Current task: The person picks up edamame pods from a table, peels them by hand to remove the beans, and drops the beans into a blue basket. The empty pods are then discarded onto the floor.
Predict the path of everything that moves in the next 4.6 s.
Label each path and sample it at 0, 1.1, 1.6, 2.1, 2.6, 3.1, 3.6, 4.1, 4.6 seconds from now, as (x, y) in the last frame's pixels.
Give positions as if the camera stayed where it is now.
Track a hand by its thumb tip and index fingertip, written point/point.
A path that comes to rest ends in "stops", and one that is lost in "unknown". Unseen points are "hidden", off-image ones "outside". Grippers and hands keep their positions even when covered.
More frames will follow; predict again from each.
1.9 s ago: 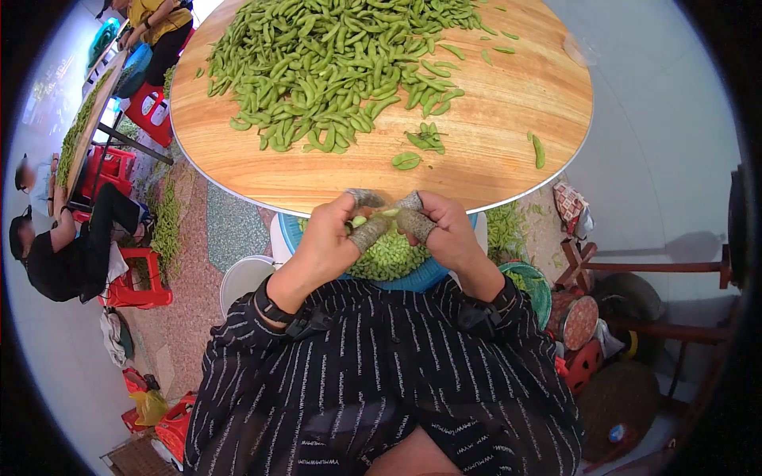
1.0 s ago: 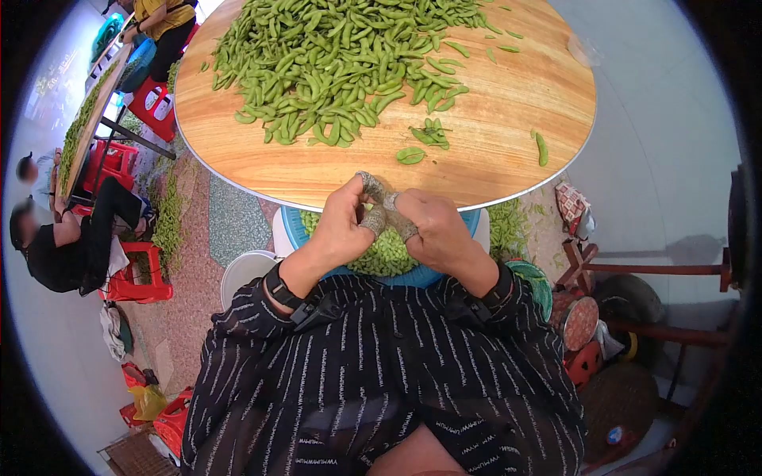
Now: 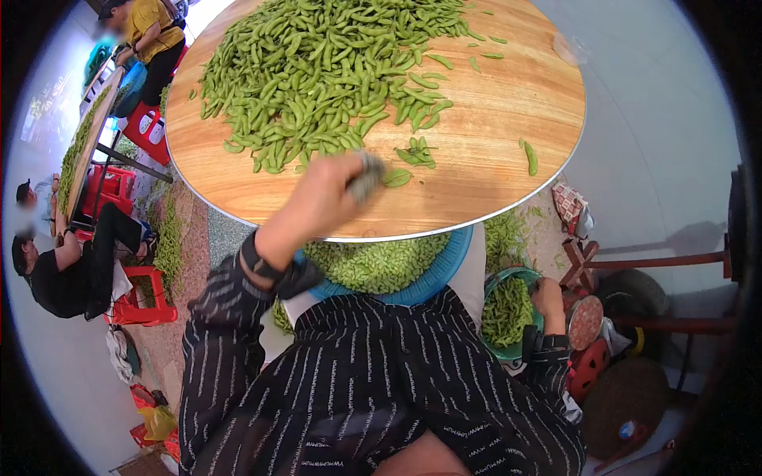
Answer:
green edamame pod: (373, 121) (392, 212) (396, 208) (396, 207) (386, 218) (382, 218) (370, 211) (376, 212) (389, 200)
left hand: (374, 184)/(377, 172) (376, 213)/(381, 202) (372, 235)/(373, 220) (371, 234)/(377, 218) (360, 207)/(377, 221) (376, 224)/(376, 214) (369, 206)/(377, 203) (368, 219)/(374, 214) (371, 219)/(376, 213)
right hand: (535, 290)/(539, 286) (398, 222)/(392, 201) (413, 225)/(402, 222) (404, 216)/(396, 212) (400, 228)/(390, 214) (396, 244)/(389, 232) (392, 237)/(387, 225) (390, 235)/(385, 225) (397, 219)/(392, 212)

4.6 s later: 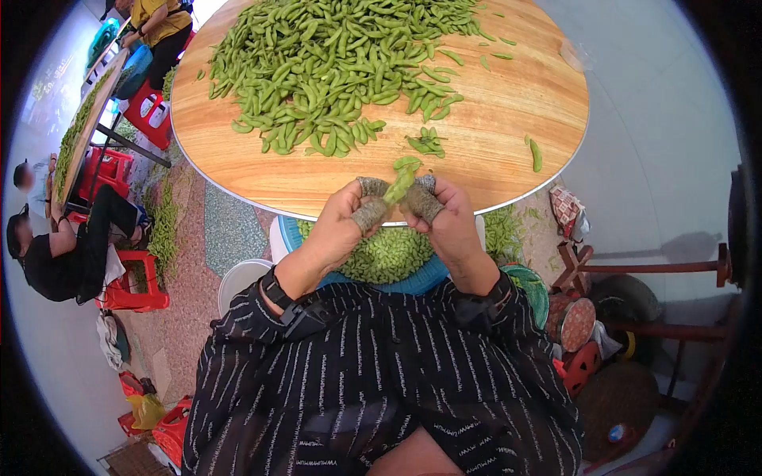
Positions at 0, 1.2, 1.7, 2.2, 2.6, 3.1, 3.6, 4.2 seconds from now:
green edamame pod: (400, 186) (411, 196) (408, 206) hidden hidden hidden hidden hidden
small bunch of edamame pod scraps: (425, 143) (425, 143) (425, 143) (425, 143) (425, 143) (436, 140) (439, 142) (379, 147)
left hand: (384, 201)/(389, 196) (389, 207)/(390, 207) (392, 223)/(392, 218) (374, 271)/(386, 256) (376, 169)/(380, 158) (426, 156)/(421, 146) (432, 151)/(428, 143) (366, 140)/(365, 129)
right hand: (410, 202)/(405, 195) (402, 213)/(394, 200) (402, 224)/(390, 210) (527, 262)/(527, 247) (415, 182)/(403, 165) (531, 210)/(530, 194) (459, 187)/(459, 175) (426, 175)/(418, 159)

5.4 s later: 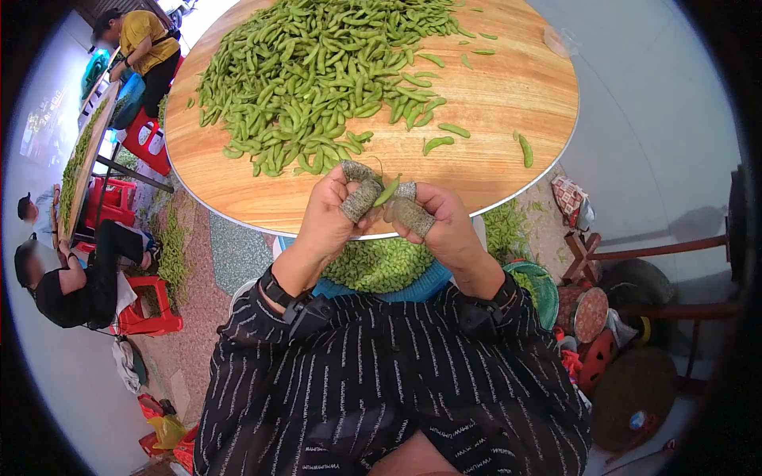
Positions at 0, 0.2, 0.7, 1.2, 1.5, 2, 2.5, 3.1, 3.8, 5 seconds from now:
stringy green edamame pod: (387, 192) (392, 195) (394, 190) (388, 198) (377, 212) (374, 236) hidden hidden hidden hidden
curved green edamame pod: (437, 143) (437, 143) (437, 143) (437, 143) (437, 143) (437, 143) (437, 143) (443, 133) (397, 164) (403, 190)
left hand: (375, 184)/(373, 179) (379, 197)/(372, 183) (382, 206)/(372, 187) (379, 210)/(382, 202) (370, 220)/(368, 216) (364, 239)/(374, 236) (350, 287)/(365, 276) (437, 139)/(436, 131) (388, 178)/(386, 162) (380, 224)/(386, 199)
right hand: (396, 213)/(389, 209) (396, 216)/(393, 214) (398, 211)/(396, 211) (389, 216)/(388, 214) (385, 231)/(381, 222) (394, 257)/(395, 244) (522, 292)/(521, 282) (490, 259)/(490, 254) (421, 207)/(408, 197) (400, 214)/(396, 208)

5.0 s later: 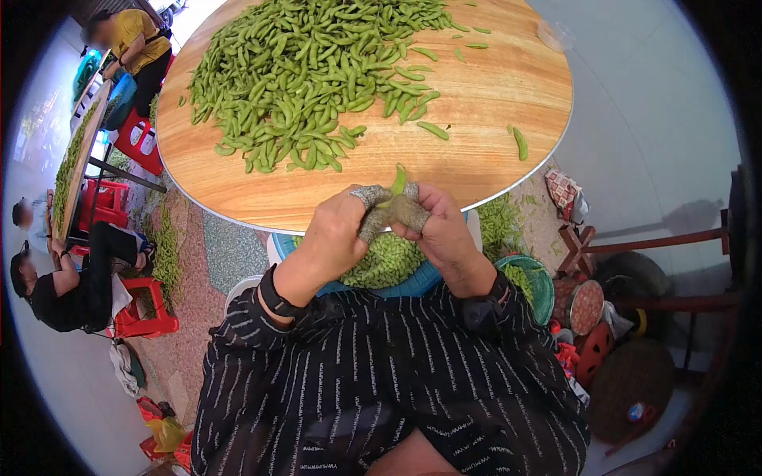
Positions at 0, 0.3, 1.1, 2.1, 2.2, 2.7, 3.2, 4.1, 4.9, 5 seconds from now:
curved green edamame pod: (398, 183) (388, 193) (388, 202) (411, 211) (458, 231) hidden hidden hidden hidden hidden
green edamame pod: (433, 130) (433, 130) (433, 130) (433, 130) (433, 130) (424, 156) (415, 182) (384, 205) (381, 215) (377, 217)
left hand: (375, 218)/(381, 193) (377, 212)/(375, 196) (372, 217)/(375, 203) (367, 245)/(371, 238) (364, 259)/(379, 242) (454, 137)/(441, 125) (399, 201)/(401, 180) (366, 232)/(367, 211) (367, 212)/(376, 218) (364, 207)/(379, 213)
right hand: (395, 208)/(391, 202) (387, 214)/(384, 211) (390, 218)/(380, 208) (408, 228)/(410, 216) (461, 243)/(463, 230) (519, 278)/(522, 272) (435, 202)/(424, 187) (399, 219)/(393, 212) (392, 224)/(389, 220) (392, 226)/(387, 223)

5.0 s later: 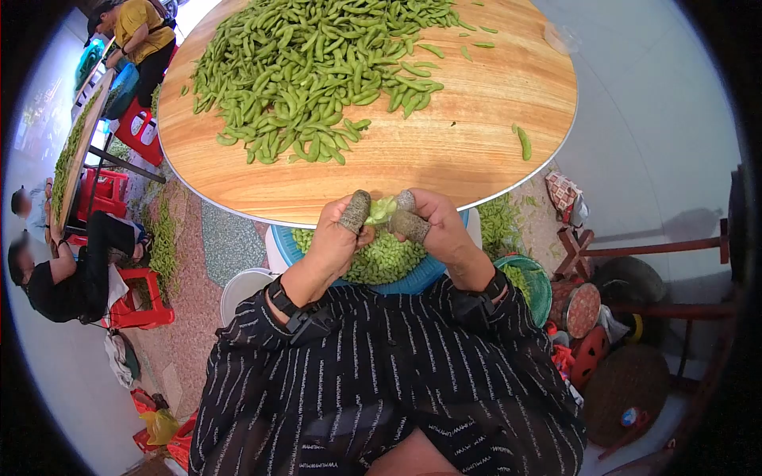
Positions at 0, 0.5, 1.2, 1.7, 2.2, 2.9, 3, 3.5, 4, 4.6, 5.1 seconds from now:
green edamame pod: (381, 211) (379, 200) (367, 217) (371, 209) (358, 198) (360, 224) (412, 221) hidden hidden hidden hidden
short green edamame pod: hidden hidden hidden hidden hidden hidden hidden hidden hidden (383, 158) (387, 176)
left hand: (368, 201)/(383, 207) (381, 206)/(385, 210) (368, 207)/(371, 202) (364, 202)/(367, 198) (368, 208)/(369, 195) (354, 240)/(369, 215) (364, 251)/(376, 234) (365, 103)/(364, 96) (347, 116)/(349, 110) (366, 176)/(374, 160) (371, 198)/(373, 182)
right hand: (395, 220)/(390, 218) (392, 222)/(390, 212) (397, 228)/(392, 216) (387, 219)/(383, 213) (387, 218)/(382, 206) (377, 240)/(381, 230) (425, 230)/(425, 218) (522, 276)/(524, 272) (464, 220)/(458, 208) (404, 181)/(390, 174) (404, 194)/(394, 191)

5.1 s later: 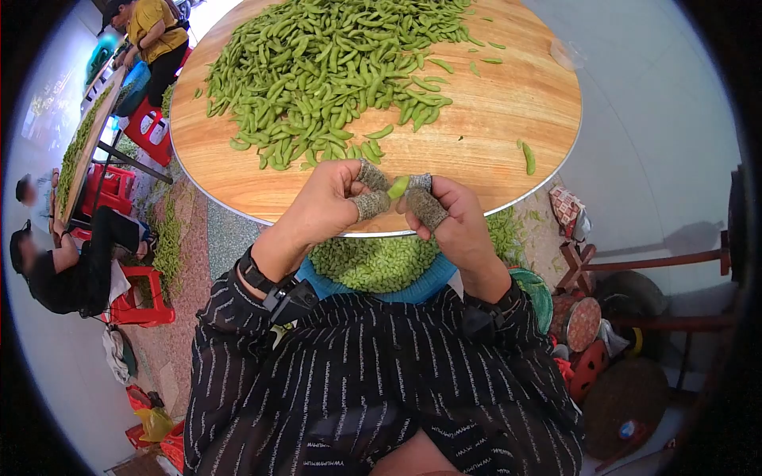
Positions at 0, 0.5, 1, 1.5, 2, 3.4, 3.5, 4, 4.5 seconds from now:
short green edamame pod: (398, 187) (404, 194) (397, 201) (399, 206) (416, 225) hidden hidden hidden hidden
green edamame pod: (380, 132) (380, 132) (380, 132) (380, 132) (380, 132) (400, 193) (401, 196) stops
left hand: (382, 207)/(384, 192) (383, 216)/(383, 196) (377, 187)/(393, 203) (399, 205)/(398, 203) (385, 254)/(392, 232) (385, 212)/(384, 194) (385, 216)/(384, 198) (394, 219)/(397, 206) (384, 199)/(391, 208)
right hand: (413, 204)/(403, 201) (417, 199)/(410, 195) (407, 215)/(402, 203) (404, 223)/(402, 219) (425, 229)/(426, 230) (419, 209)/(409, 201) (419, 206)/(410, 209) (415, 206)/(408, 204) (410, 208)/(400, 204)

